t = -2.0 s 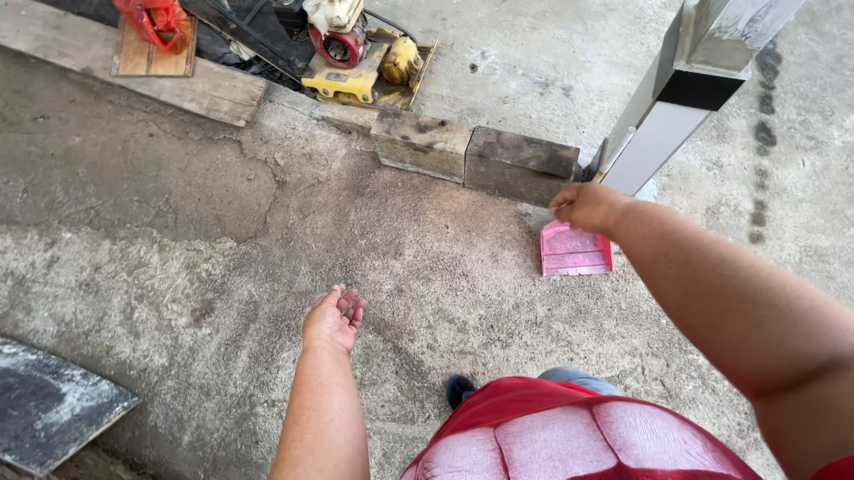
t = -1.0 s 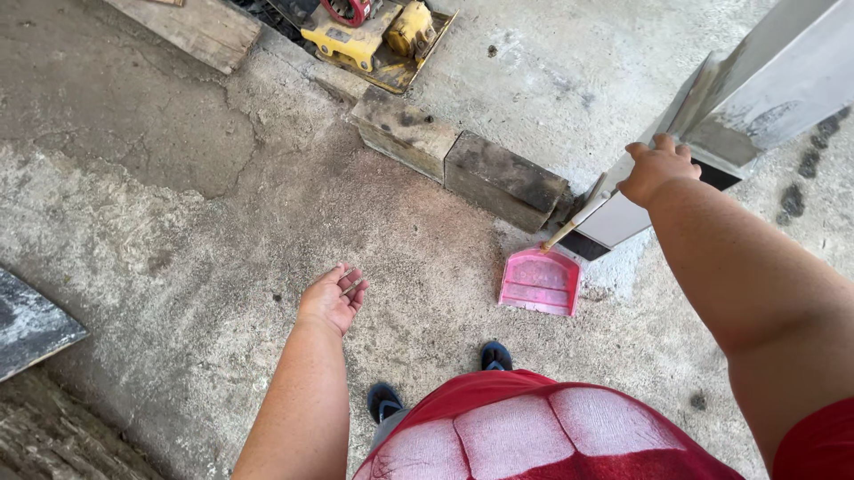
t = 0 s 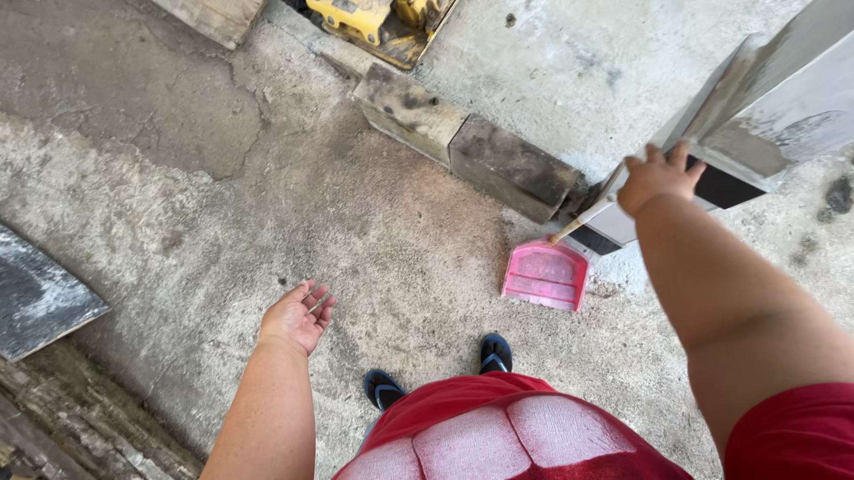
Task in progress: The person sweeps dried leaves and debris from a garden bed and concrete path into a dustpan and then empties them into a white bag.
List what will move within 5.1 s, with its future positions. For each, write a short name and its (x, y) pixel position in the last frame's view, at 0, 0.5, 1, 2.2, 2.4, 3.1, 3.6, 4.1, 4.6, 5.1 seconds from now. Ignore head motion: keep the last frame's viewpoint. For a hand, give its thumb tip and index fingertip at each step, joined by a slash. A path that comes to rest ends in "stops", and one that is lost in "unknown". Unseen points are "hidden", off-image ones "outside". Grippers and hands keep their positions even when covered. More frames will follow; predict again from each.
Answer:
pink long-handled dustpan: (546, 271) (546, 271) (513, 263) (349, 288) (244, 381) outside hidden hidden hidden hidden
left hand: (304, 285)/(313, 285) (309, 295)/(318, 295) (316, 309)/(324, 310) (280, 378)/(295, 378) (226, 452)/(243, 460) outside unknown
right hand: (628, 189)/(634, 152) (583, 242)/(583, 201) (562, 211)/(572, 173) (355, 343)/(330, 333) (257, 445)/(223, 450) unknown

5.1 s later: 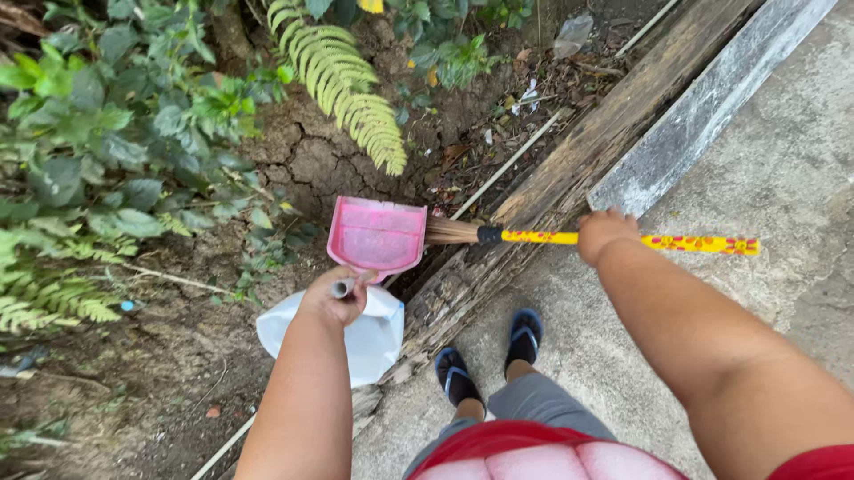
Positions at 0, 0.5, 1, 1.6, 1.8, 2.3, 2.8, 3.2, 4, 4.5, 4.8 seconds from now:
pink long-handled dustpan: (378, 240) (392, 228) (383, 226) (427, 205) (433, 193) (432, 184) (436, 178) (440, 175) (436, 163) (455, 155) (447, 161)
stick broom with yellow floral handle: (567, 239) (567, 242) (653, 179) (762, 66) (806, 23) outside (711, 34) (706, 91) outside outside outside
pile of dried leaves and debris: (494, 131) (494, 131) (494, 131) (494, 131) (494, 131) (494, 131) (494, 131) (543, 76) (547, 58) (558, 49) (545, 61)
left hand: (355, 271)/(357, 273) (360, 258)/(363, 264) (366, 242)/(362, 246) (391, 222)/(392, 229) (398, 213)/(399, 219) (403, 220)/(403, 223) (410, 217)/(410, 222) (419, 215)/(418, 217) (426, 197)/(425, 197) (442, 194)/(440, 193) (440, 197)/(438, 191)
right hand: (590, 240)/(583, 228) (585, 239)/(572, 229) (686, 176)/(712, 173) (822, 72)/(834, 81) outside outside (745, 28)/(751, 24) (744, 77)/(737, 80) outside outside outside

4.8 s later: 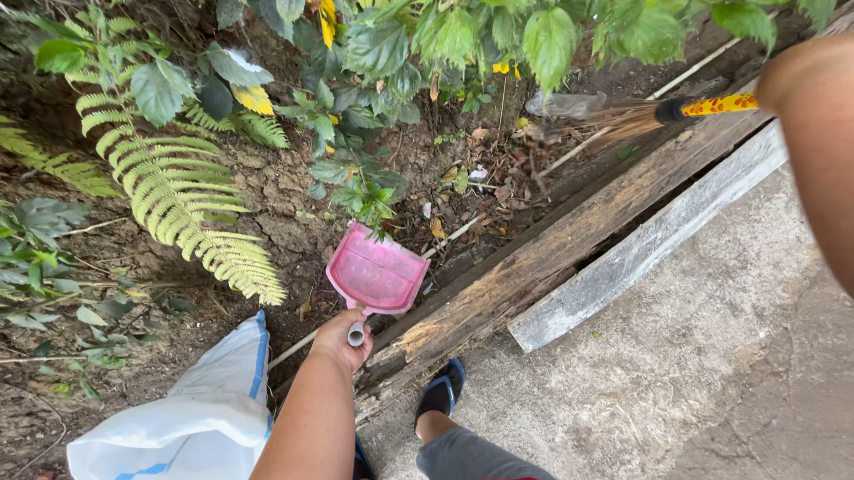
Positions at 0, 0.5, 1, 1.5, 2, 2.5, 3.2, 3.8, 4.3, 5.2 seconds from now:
pink long-handled dustpan: (376, 272) (376, 270) (379, 272) (378, 269) (364, 300) (369, 283) (356, 293) (383, 280) (378, 285) (381, 299)
stick broom with yellow floral handle: (731, 103) (726, 130) (654, 170) (623, 188) (723, 132) (639, 172) (644, 207) (564, 288) (638, 254) (555, 295)
pile of dried leaves and debris: (487, 184) (493, 183) (472, 210) (457, 208) (442, 219) (442, 219) (442, 219) (451, 230) (418, 270) (418, 270)
left hand: (363, 315)/(363, 304) (364, 315)/(363, 306) (366, 310)/(364, 305) (363, 306)/(363, 301) (345, 316)/(339, 317) (331, 319)/(334, 320) (314, 324)/(317, 329) (366, 305)/(364, 305) (356, 294)/(356, 301) (357, 272)/(366, 291)
right hand: (762, 86)/(776, 77) (766, 108)/(774, 100) (722, 160)/(717, 147) (675, 177)/(681, 172) (789, 132)/(799, 121) (664, 185)/(667, 181) (655, 228)/(662, 220) (592, 307)/(583, 296) (668, 280)/(647, 255) (568, 320)/(567, 310)

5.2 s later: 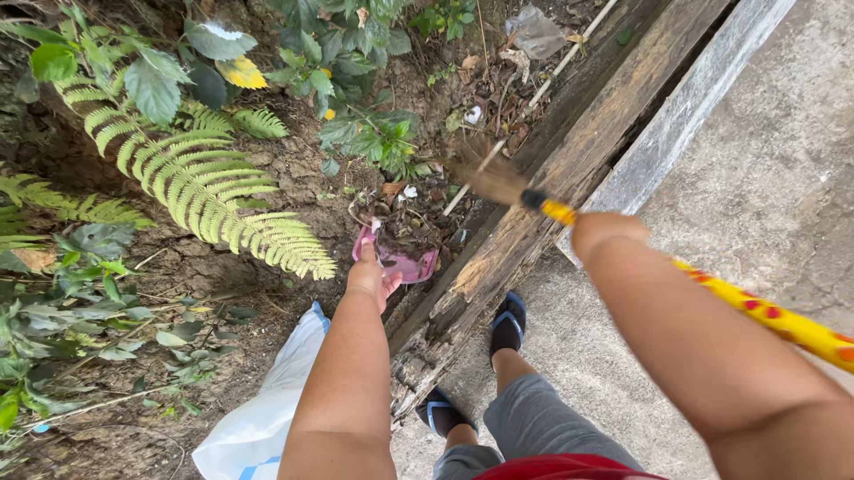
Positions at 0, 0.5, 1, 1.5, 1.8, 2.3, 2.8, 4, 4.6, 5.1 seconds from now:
pink long-handled dustpan: (396, 263) (397, 265) (400, 269) (397, 275) (396, 283) (380, 298) (354, 296) outside outside outside
stick broom with yellow floral handle: (567, 216) (585, 232) (505, 283) (574, 211) (501, 283) (543, 286) (570, 277) (521, 361) (528, 377) (534, 375)
pile of dried leaves and debris: (400, 229) (399, 241) (390, 234) (390, 254) (379, 249) (378, 289) (347, 286) outside outside (266, 470)
left hand: (366, 241)/(379, 258) (368, 245)/(377, 259) (370, 245)/(383, 262) (359, 262)/(370, 268) (368, 274)/(372, 278) (392, 330)/(391, 330) (355, 371)/(352, 369) outside outside outside
right hand: (585, 238)/(581, 228) (627, 248)/(586, 231) (521, 289)/(518, 281) (602, 231)/(586, 215) (524, 293)/(518, 283) (601, 302)/(557, 280) (626, 305)/(594, 272) (589, 364)/(543, 336) (597, 380)/(550, 353) (606, 382)/(560, 355)

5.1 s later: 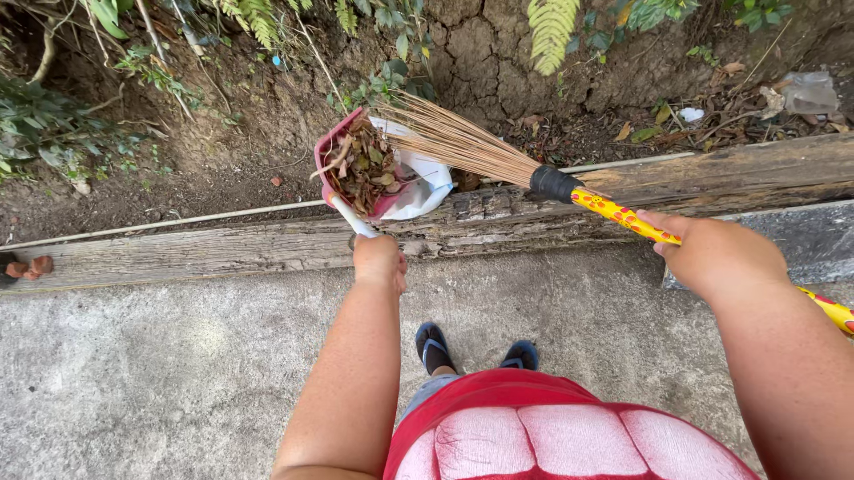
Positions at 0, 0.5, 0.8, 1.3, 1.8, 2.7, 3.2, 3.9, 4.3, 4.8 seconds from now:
pink long-handled dustpan: (355, 171) (352, 150) (354, 147) (356, 126) (359, 115) (375, 84) (379, 79) (443, 43) (464, 39) (457, 59)
stick broom with yellow floral handle: (614, 212) (624, 213) (627, 213) (629, 214) (631, 216) (661, 205) (696, 204) (592, 171) (596, 176) (622, 157)
pile of dried leaves and debris: (363, 165) (363, 156) (371, 162) (382, 158) (385, 158) (420, 164) stops
left hand: (388, 241)/(380, 234) (399, 245)/(365, 229) (409, 255)/(372, 236) (414, 250)/(375, 227) (419, 247)/(386, 219) (397, 255)/(365, 216) (388, 235)/(356, 206) (411, 151)/(409, 144) (417, 134)/(413, 126) (419, 133)/(419, 132)
right hand: (663, 248)/(644, 216) (675, 250)/(653, 217) (677, 250)/(657, 218) (682, 252)/(662, 220) (686, 258)/(662, 225) (716, 248)/(695, 213) (748, 249)/(742, 215) (611, 177)/(603, 173) (615, 185)/(617, 189) (658, 170)/(638, 163)

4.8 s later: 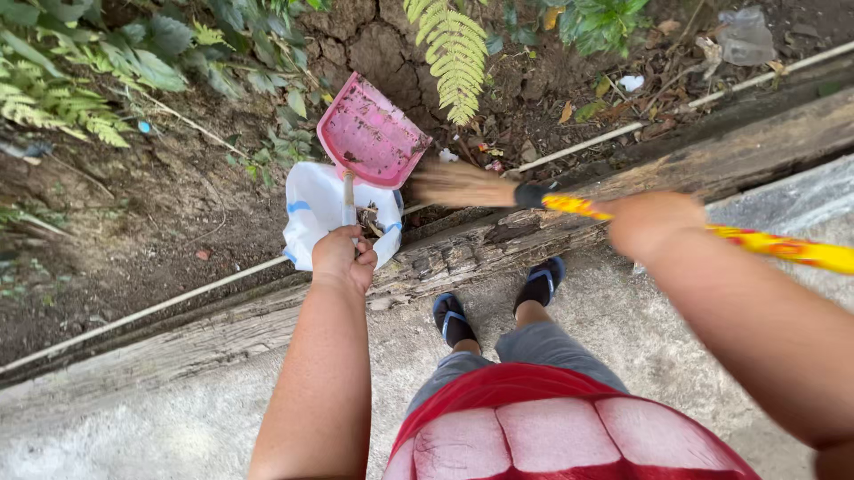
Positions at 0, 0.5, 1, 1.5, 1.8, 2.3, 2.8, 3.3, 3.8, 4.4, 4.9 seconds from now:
pink long-handled dustpan: (371, 135) (370, 130) (375, 121) (370, 136) (376, 125) (385, 130) (401, 129) (448, 152) (463, 176) (460, 162) (456, 170)
stick broom with yellow floral handle: (584, 208) (707, 175) (532, 186) (685, 147) (611, 180) (655, 170) (595, 188) (709, 196) (785, 193) (771, 193) (761, 194)
left hand: (356, 230)/(355, 228) (364, 224)/(364, 220) (360, 218)/(357, 216) (359, 223)/(357, 220) (363, 217)/(360, 214) (374, 218)/(372, 212) (380, 216)/(381, 211) (437, 203)/(431, 198) (445, 195)/(441, 187) (425, 165)/(425, 161) (421, 164)/(423, 155)
right hand: (628, 223)/(602, 208) (763, 187)/(738, 180) (549, 203)/(534, 185) (727, 163)/(708, 147) (676, 198)/(630, 183) (687, 172)/(698, 181) (632, 206)/(617, 200) (758, 211)/(754, 209) (844, 231)/(810, 200) (819, 233)/(797, 210) (800, 236)/(777, 207)

